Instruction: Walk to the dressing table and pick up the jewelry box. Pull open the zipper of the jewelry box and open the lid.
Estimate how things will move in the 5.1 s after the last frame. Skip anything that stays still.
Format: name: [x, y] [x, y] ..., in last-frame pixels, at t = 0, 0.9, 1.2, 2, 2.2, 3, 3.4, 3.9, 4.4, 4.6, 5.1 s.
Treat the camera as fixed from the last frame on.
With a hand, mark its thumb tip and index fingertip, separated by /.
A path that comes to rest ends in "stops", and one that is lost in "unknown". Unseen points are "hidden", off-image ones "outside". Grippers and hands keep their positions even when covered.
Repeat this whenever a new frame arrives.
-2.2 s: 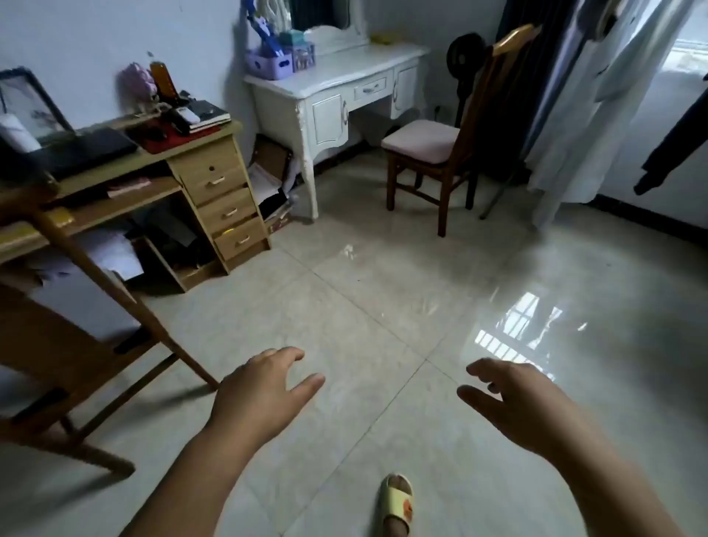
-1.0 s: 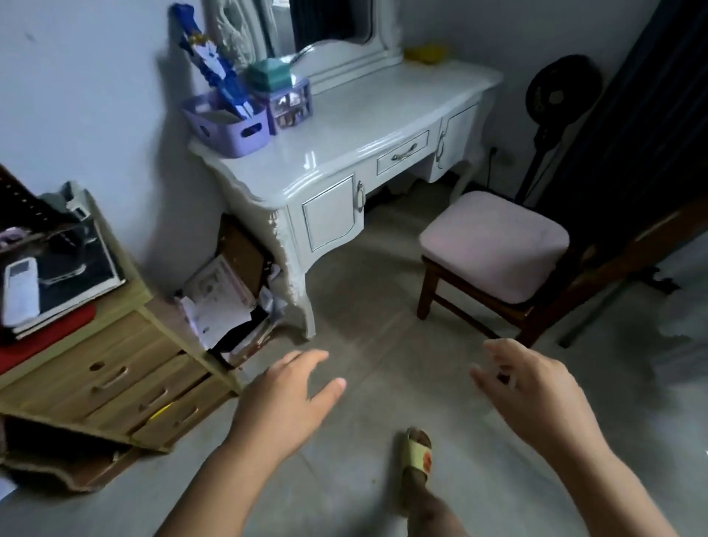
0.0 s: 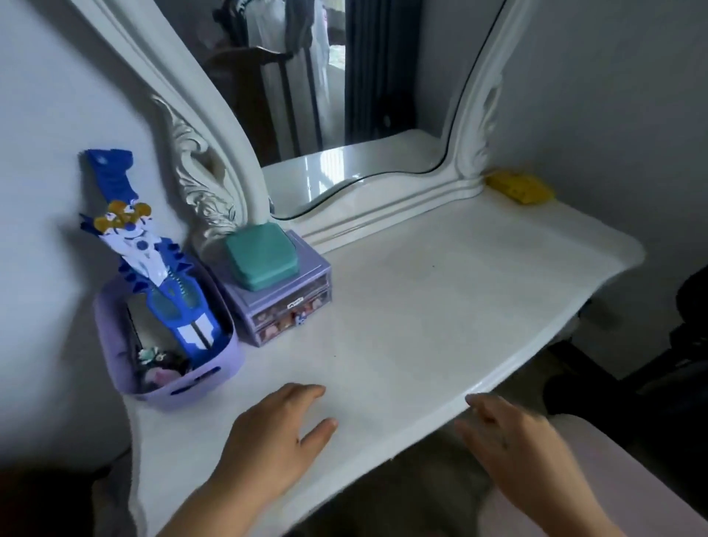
teal jewelry box: [262, 255] [262, 255] [262, 255] [262, 255] [262, 255] [268, 244] [408, 253] [465, 308] [483, 308] [480, 295] [467, 298]
left hand: [340, 407]/[332, 367] [446, 281]/[423, 281] [456, 311]/[437, 310] [458, 319]/[440, 314] [461, 317]/[441, 308] [290, 247]/[248, 240] [425, 269]/[389, 244] [481, 329]/[455, 295] [487, 327]/[451, 278] [487, 319]/[444, 273] [420, 294]/[440, 282]
right hand: [452, 423]/[459, 395] [467, 275]/[452, 265] [479, 290]/[468, 288] [483, 298]/[471, 291] [472, 299]/[460, 287] [466, 299]/[467, 297] [466, 300]/[463, 295] [471, 285]/[471, 279] [501, 285]/[481, 282] [504, 320]/[471, 272] [496, 318]/[460, 265]

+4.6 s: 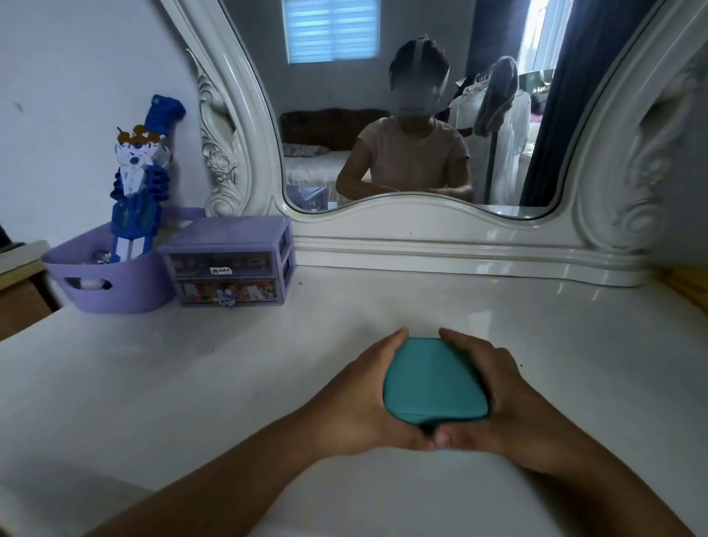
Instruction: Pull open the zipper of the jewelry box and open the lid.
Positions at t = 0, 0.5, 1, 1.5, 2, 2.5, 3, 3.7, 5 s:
teal jewelry box: [435, 384] [434, 391] [436, 393] [438, 405] [442, 403] [436, 418] [441, 389] [441, 380] [402, 371]
left hand: [437, 447]/[408, 324] [375, 350]/[411, 345] [369, 350]/[390, 348] [384, 363]/[400, 355] [382, 361]/[395, 358] [384, 368]/[405, 370] [379, 353]/[380, 362] [406, 423]/[403, 427] [385, 421]/[401, 325]
right hand: [439, 453]/[439, 333] [449, 453]/[440, 323] [452, 457]/[439, 329] [463, 475]/[439, 335] [466, 474]/[444, 331] [466, 490]/[436, 337] [458, 455]/[448, 328] [450, 436]/[454, 323] [447, 407]/[435, 412]

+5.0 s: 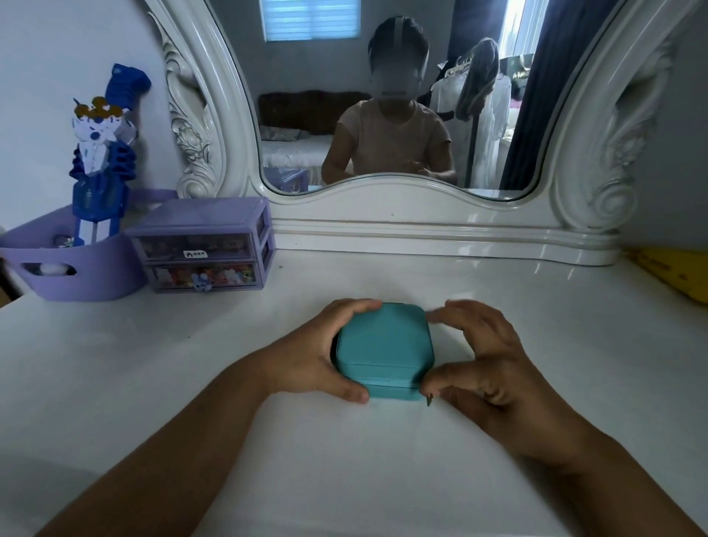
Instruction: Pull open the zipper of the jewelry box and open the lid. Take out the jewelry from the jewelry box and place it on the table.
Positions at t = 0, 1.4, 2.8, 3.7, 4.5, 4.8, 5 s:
teal jewelry box: [384, 350] [408, 404] [401, 346] [375, 348] [375, 348] [376, 348] [377, 342]
bunch of pale bead bracelets: hidden hidden [374, 370] [374, 370] [354, 380] [359, 377] [369, 361]
left hand: [368, 400]/[383, 305] [368, 444]/[417, 350] [376, 265]/[362, 311] [346, 258]/[341, 306] [355, 365]/[346, 372] [370, 358]/[367, 367] [387, 327]/[386, 336]
right hand: [429, 383]/[417, 388] [464, 395]/[454, 388] [430, 414]/[446, 289] [408, 423]/[413, 295] [411, 422]/[402, 313] [411, 423]/[402, 313] [417, 403]/[403, 315]

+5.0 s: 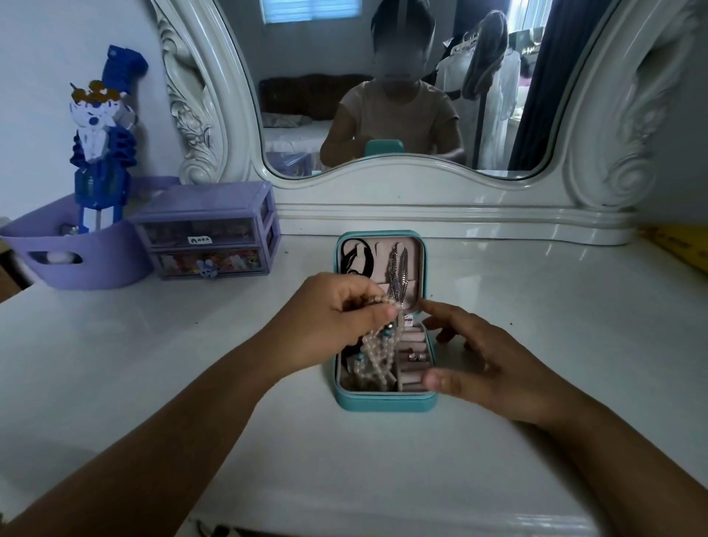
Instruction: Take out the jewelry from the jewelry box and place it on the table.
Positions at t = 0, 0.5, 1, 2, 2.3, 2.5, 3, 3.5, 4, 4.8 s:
bunch of pale bead bracelets: [378, 343] [446, 308] [518, 301] [499, 336] [507, 338] [513, 341] [505, 356] [508, 346] stops
left hand: [396, 309]/[395, 318] [451, 275]/[461, 277] [522, 254]/[527, 259] [470, 290]/[490, 259] [480, 326]/[503, 303] [506, 353]/[499, 339] [503, 367]/[517, 365] [407, 309]/[420, 304] [349, 326]/[358, 323] [365, 353]/[363, 354]
right hand: [428, 384]/[412, 296] [465, 312]/[454, 292] [560, 265]/[525, 273] [507, 285]/[489, 260] [502, 298]/[485, 252] [502, 295]/[489, 259] [521, 290]/[518, 271] [506, 288]/[500, 284] [415, 338]/[409, 331] [378, 353]/[375, 352]

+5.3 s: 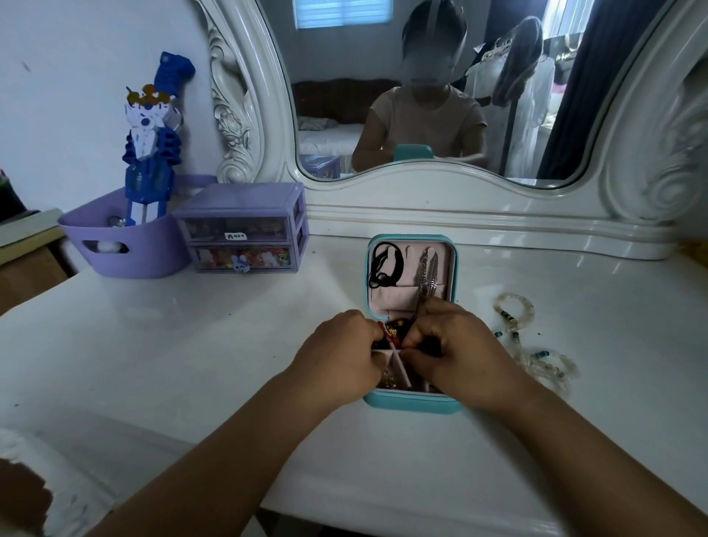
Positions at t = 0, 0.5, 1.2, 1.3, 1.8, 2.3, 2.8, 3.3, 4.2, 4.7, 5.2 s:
black and gold bead bracelet: [397, 331] [400, 331] [418, 320] [419, 315] [420, 287] [534, 280] [640, 336] [631, 359] [619, 358] stops
red cord bracelet: [389, 335] [389, 335] [389, 335] [389, 335] [389, 335] [389, 335] [389, 335] [389, 335] [420, 336] [408, 304] [451, 281]
left hand: [387, 347]/[387, 343] [384, 350]/[392, 348] [407, 353]/[387, 365] [407, 353]/[391, 367] [423, 307]/[417, 305] [542, 266]/[546, 252] [613, 324]/[603, 332] [604, 322]/[577, 328] [424, 353]/[427, 347] [420, 272]/[428, 272] [437, 240]/[447, 244]
right hand: [407, 353]/[405, 355] [410, 323]/[397, 315] [424, 305]/[418, 308] [424, 300]/[421, 303] [425, 269]/[420, 259] [522, 298]/[521, 298] [636, 327]/[640, 322] [638, 344]/[643, 348] [437, 345]/[439, 344] [438, 327]/[441, 315] [462, 309]/[460, 308]

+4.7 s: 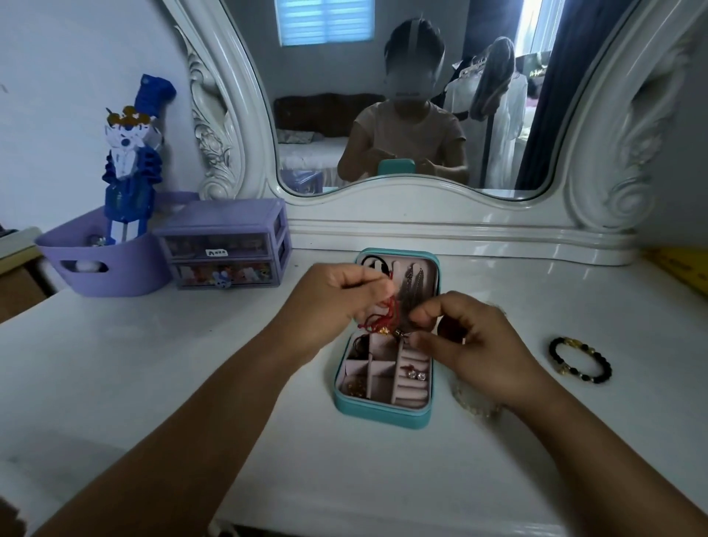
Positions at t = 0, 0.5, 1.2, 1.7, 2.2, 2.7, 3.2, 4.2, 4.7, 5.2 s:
red cord bracelet: [382, 316] [420, 292] [524, 305] [528, 311] [532, 317] stops
gold pendant on black cord: [360, 349] [360, 349] [360, 349] [360, 349] [365, 351] [362, 344] [448, 255] [568, 288] [665, 390] [626, 375]
left hand: [391, 284]/[399, 284] [405, 254]/[414, 258] [377, 314]/[383, 297] [357, 321]/[380, 310] [339, 320]/[356, 315] [338, 325]/[357, 316] [375, 354]/[379, 345] [343, 285]/[325, 313] [350, 294]/[342, 318] [365, 311]/[354, 331]
right hand: [411, 337]/[413, 325] [431, 319]/[429, 318] [531, 305]/[530, 306] [513, 296]/[516, 285] [353, 356]/[348, 354] [358, 330]/[360, 342] [467, 224]/[460, 239] [580, 254]/[584, 265] [652, 353]/[649, 360] [613, 346]/[611, 349]

